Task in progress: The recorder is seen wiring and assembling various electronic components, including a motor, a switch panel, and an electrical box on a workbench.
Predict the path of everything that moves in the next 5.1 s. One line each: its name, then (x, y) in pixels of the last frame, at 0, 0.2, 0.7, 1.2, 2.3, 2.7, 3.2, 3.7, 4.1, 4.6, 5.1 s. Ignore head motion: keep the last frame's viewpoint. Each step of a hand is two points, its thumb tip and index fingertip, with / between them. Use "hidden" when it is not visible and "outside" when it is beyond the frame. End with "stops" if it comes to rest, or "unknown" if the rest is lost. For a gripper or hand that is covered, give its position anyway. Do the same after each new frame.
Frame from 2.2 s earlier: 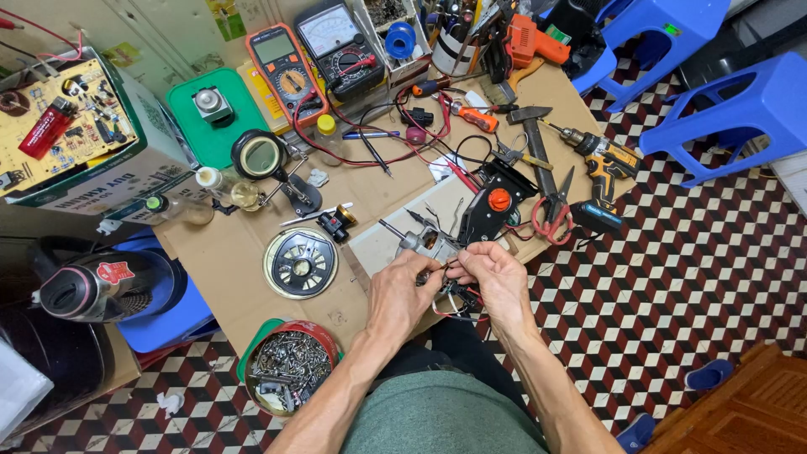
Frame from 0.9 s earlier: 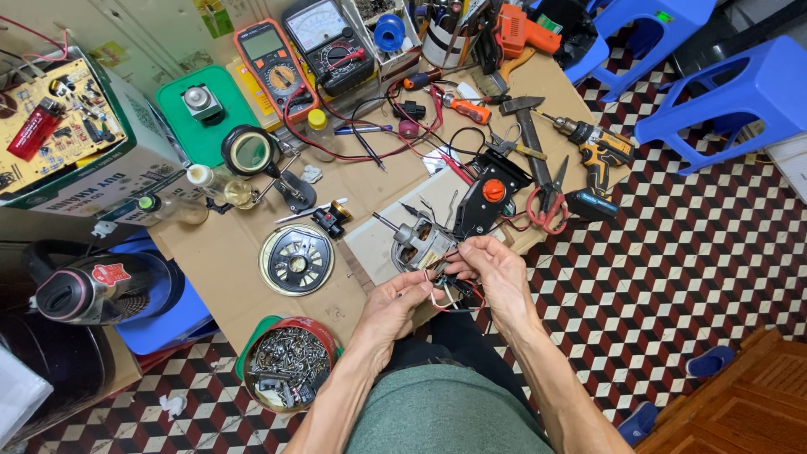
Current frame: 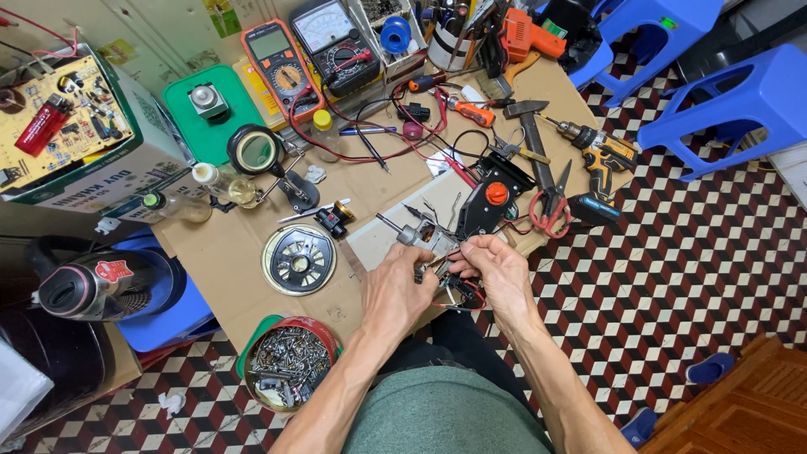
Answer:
left hand: (430, 273)/(425, 258) (435, 267)/(433, 259) (440, 274)/(434, 260) (437, 276)/(432, 270) (444, 266)/(439, 260) (444, 264)/(443, 253) (437, 259)/(432, 257) (428, 262)/(425, 264) (419, 273)/(419, 272) (424, 278)/(425, 279) (437, 282)/(437, 287)
right hand: (468, 245)/(461, 246) (467, 247)/(460, 246) (454, 258)/(450, 261) (461, 249)/(457, 257) (468, 244)/(461, 253) (457, 245)/(456, 255) (439, 234)/(445, 247) (427, 239)/(431, 241) (410, 255)/(413, 256) (403, 251)/(412, 253) (405, 247)/(411, 255)

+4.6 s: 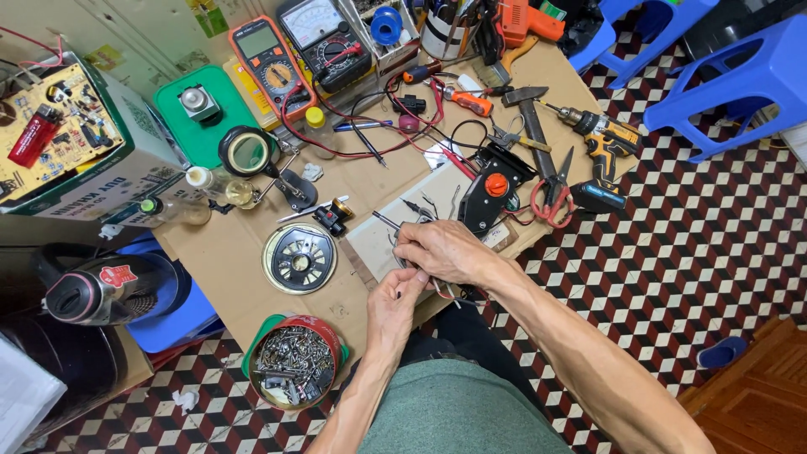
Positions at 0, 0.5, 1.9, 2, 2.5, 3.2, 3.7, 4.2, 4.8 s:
left hand: (423, 275)/(424, 276) (436, 279)/(436, 284) (422, 276)/(422, 274) (419, 275)/(418, 270) (409, 272)/(417, 277) (402, 273)/(410, 276) (409, 274)/(415, 275) (403, 267)/(413, 271) (422, 274)/(424, 272)
right hand: (400, 250)/(409, 250) (401, 246)/(408, 253) (417, 247)/(410, 245) (432, 255)/(425, 241) (427, 295)/(429, 274) (422, 284)/(422, 274) (421, 283)/(420, 272) (431, 288)/(432, 272) (430, 287)/(430, 278)

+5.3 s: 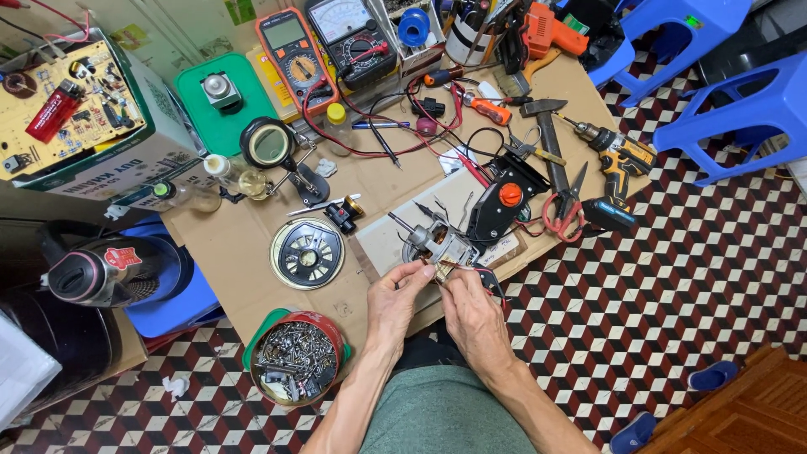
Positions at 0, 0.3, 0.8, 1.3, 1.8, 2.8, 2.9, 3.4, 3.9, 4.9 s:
small metal electric motor with wires: (443, 247) (442, 248) (442, 246) (447, 249) (458, 251) (463, 254) (462, 253) (459, 251) (466, 246) (452, 251)
left hand: (429, 270)/(428, 266) (416, 264)/(422, 264) (423, 267)/(424, 262) (433, 242)/(433, 249) (460, 232)/(462, 224) (489, 254)/(487, 262) (486, 256)/(484, 264) (475, 254)/(475, 260) (461, 263)/(461, 267) (445, 259)/(446, 263)
right hand: (442, 292)/(445, 283) (440, 291)/(445, 280) (440, 292)/(440, 279) (500, 302)/(496, 285) (520, 281)/(500, 280) (500, 296)/(487, 285) (499, 295)/(486, 285) (485, 281)/(483, 275) (491, 270)/(485, 266) (476, 270)/(475, 277)

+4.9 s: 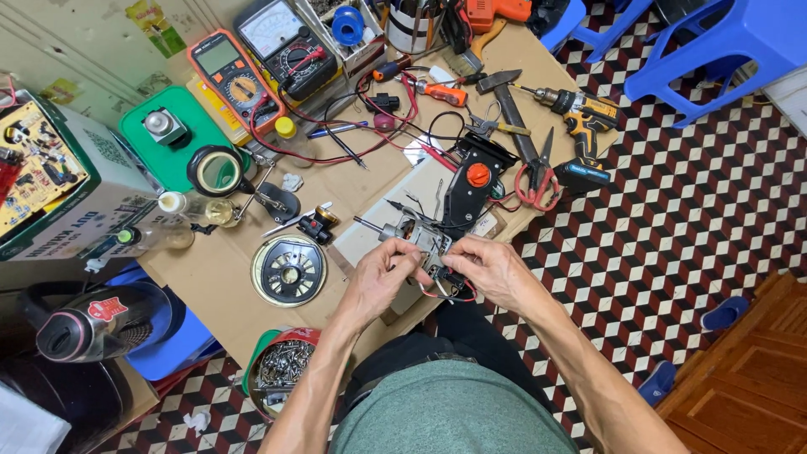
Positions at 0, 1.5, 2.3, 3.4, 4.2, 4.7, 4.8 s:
left hand: (415, 255)/(420, 258) (412, 245)/(417, 244) (411, 242)/(418, 240) (432, 249)/(434, 241) (436, 245)/(436, 243) stops
right hand: (449, 259)/(451, 266) (441, 251)/(440, 247) (445, 239)/(440, 240) (439, 249)/(438, 254) (447, 240)/(442, 239) (452, 235)/(460, 248) (452, 236)/(457, 244)

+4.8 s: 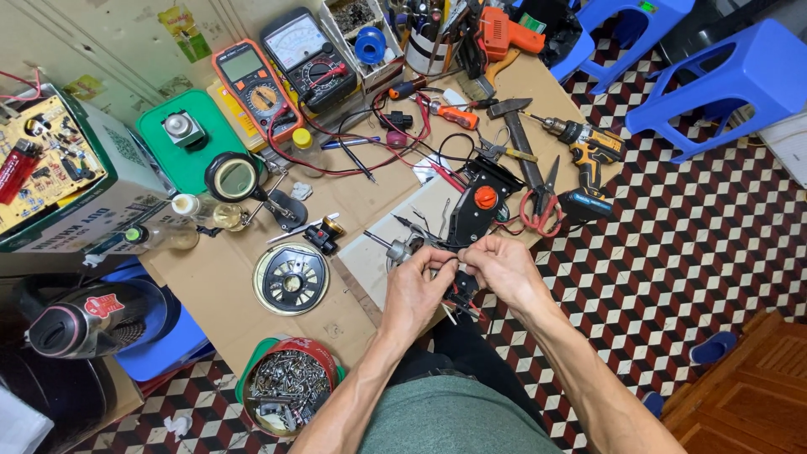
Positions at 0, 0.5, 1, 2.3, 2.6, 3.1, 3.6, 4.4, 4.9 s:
right hand: (463, 254)/(466, 262) (469, 271)/(455, 251) (472, 270)/(461, 255) (470, 258)/(474, 274) (467, 273)/(467, 256) (471, 266)/(469, 257) (470, 272)/(469, 255) (473, 254)/(471, 271) (468, 269)/(468, 256)

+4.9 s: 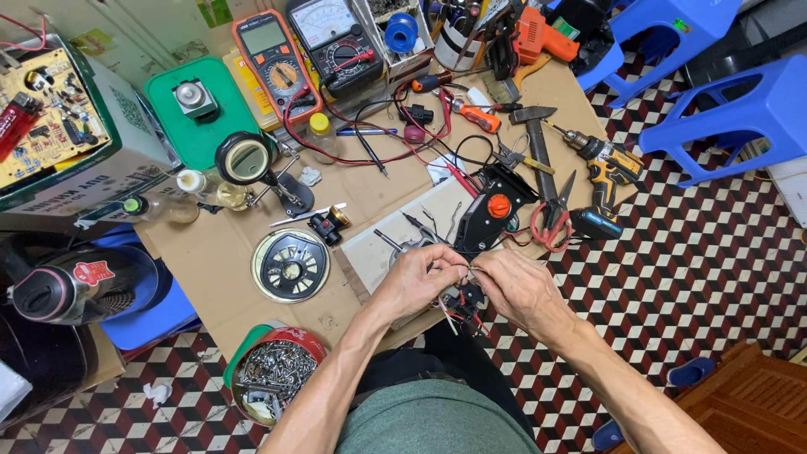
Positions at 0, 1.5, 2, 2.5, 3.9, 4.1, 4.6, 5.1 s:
left hand: (463, 273)/(464, 271) (456, 263)/(455, 267) (451, 257)/(454, 257) (447, 248)/(450, 248) (447, 251)/(449, 254) (450, 254)/(450, 253) (446, 253)/(447, 255) (434, 245)/(439, 250)
right hand: (477, 278)/(479, 264) (478, 277)/(480, 272) (469, 276)/(474, 274) (481, 268)/(487, 266) (469, 262)/(467, 245) (467, 252)/(466, 264) (474, 265)/(469, 251) (461, 267)/(456, 259)

